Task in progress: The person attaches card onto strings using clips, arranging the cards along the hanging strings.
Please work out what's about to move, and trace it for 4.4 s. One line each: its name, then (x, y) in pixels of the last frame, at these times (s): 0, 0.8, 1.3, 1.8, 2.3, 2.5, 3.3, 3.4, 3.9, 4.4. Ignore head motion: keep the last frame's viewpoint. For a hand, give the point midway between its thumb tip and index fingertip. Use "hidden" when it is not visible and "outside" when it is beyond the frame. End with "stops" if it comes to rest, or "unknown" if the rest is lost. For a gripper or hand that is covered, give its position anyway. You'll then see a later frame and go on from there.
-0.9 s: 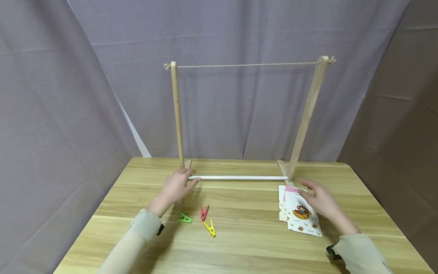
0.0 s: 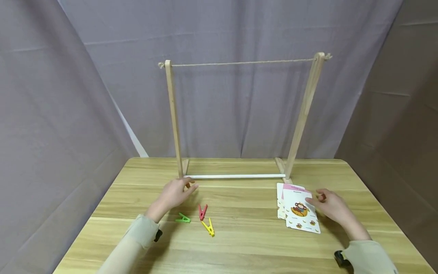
left hand: (204, 183) (205, 190) (206, 191) (206, 192) (204, 193) (203, 198) (195, 214) (193, 215) (189, 218) (190, 219)
right hand: (318, 194) (311, 203) (310, 207) (311, 206) (313, 203) (313, 203) (316, 202) stops

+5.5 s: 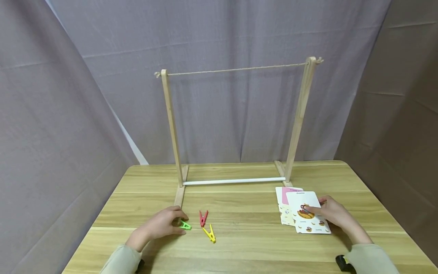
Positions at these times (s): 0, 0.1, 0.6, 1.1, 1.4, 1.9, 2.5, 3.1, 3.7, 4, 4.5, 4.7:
green clothespin: (185, 225) (185, 226) (185, 225) (184, 225) (184, 225) (184, 222) (183, 217) (182, 210) (180, 201) (178, 195) (173, 184) (172, 182)
white monkey picture card: (307, 212) (307, 212) (308, 212) (308, 212) (308, 212) (308, 213) (307, 212) (304, 211) (305, 202) (305, 197) (306, 185) (307, 183)
left hand: (195, 225) (196, 225) (196, 224) (191, 224) (191, 224) (191, 223) (190, 216) (188, 209) (187, 200) (185, 194) (180, 182) (179, 180)
right hand: (319, 203) (319, 203) (318, 203) (319, 203) (319, 203) (321, 204) (321, 201) (318, 199) (319, 191) (319, 189) (320, 178) (321, 175)

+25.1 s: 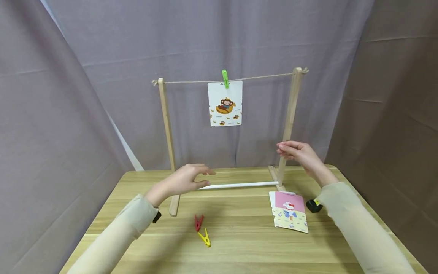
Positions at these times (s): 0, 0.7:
left hand: (220, 178) (214, 188)
right hand: (286, 146) (295, 157)

